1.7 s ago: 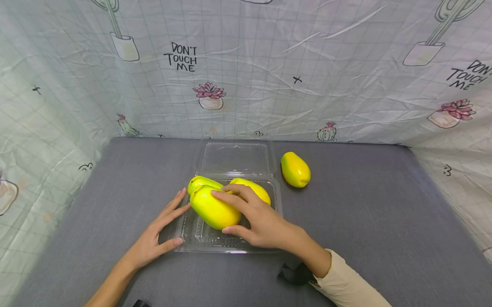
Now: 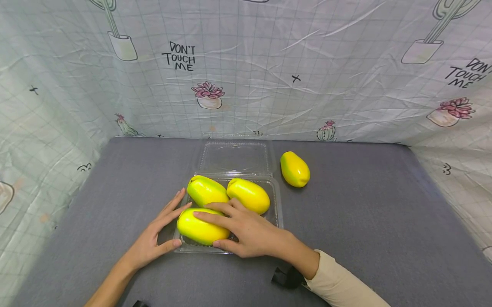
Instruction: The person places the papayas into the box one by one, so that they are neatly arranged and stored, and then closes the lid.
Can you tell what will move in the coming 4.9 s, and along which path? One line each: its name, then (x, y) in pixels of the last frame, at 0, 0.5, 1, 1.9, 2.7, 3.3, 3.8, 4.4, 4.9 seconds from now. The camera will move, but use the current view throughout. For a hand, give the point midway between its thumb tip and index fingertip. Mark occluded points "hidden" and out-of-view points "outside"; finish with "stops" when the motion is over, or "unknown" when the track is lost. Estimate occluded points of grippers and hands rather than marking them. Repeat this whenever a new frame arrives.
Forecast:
right hand: (203, 231) (205, 229) (205, 228) (208, 225) (239, 198) (267, 180) (286, 169) (297, 162) (298, 162)

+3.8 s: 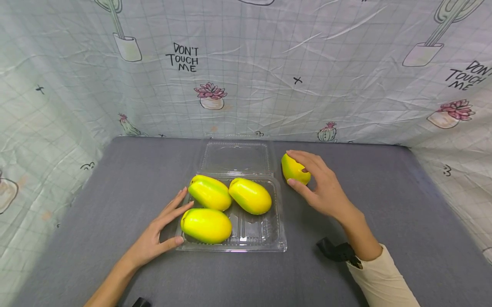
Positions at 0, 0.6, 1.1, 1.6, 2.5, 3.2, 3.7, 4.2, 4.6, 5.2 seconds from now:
right hand: (288, 168) (298, 162) (299, 162) (296, 164) (295, 165) (294, 167) (296, 167) (297, 164) (297, 163) (288, 168)

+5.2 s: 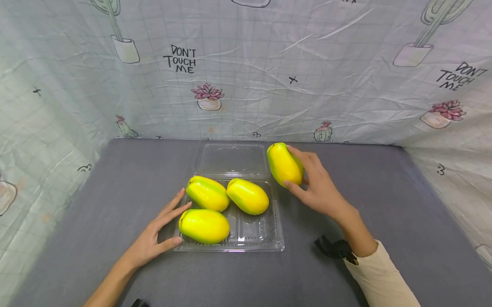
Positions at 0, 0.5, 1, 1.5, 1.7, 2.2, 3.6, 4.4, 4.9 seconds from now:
yellow-green papaya: (284, 165) (270, 178) (257, 194) (252, 205) (249, 207) (246, 214) (246, 223) stops
right hand: (285, 167) (271, 182) (259, 198) (252, 206) (249, 209) (246, 217) (246, 225) (248, 224) (262, 195)

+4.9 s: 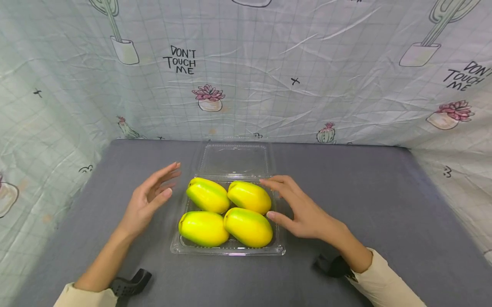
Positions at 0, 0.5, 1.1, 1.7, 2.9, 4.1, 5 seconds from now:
clear plastic box with hinged lid: (232, 200) (232, 200) (232, 200) (232, 200) (231, 186) (230, 182) (230, 188)
left hand: (170, 178) (177, 151) (185, 147) (186, 146) (182, 135) (178, 139) (174, 151)
right hand: (263, 199) (277, 163) (276, 156) (272, 158) (280, 145) (284, 146) (284, 156)

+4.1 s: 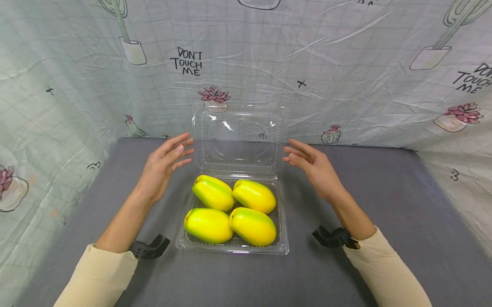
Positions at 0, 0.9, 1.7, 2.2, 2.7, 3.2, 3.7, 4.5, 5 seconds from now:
clear plastic box with hinged lid: (236, 184) (236, 189) (237, 195) (237, 200) (236, 203) (236, 209) stops
left hand: (185, 140) (180, 152) (180, 164) (178, 171) (177, 181) (175, 197) (175, 211) (178, 226) (180, 227)
right hand: (289, 148) (290, 158) (291, 168) (291, 176) (291, 186) (293, 198) (295, 207) (292, 222) (291, 224)

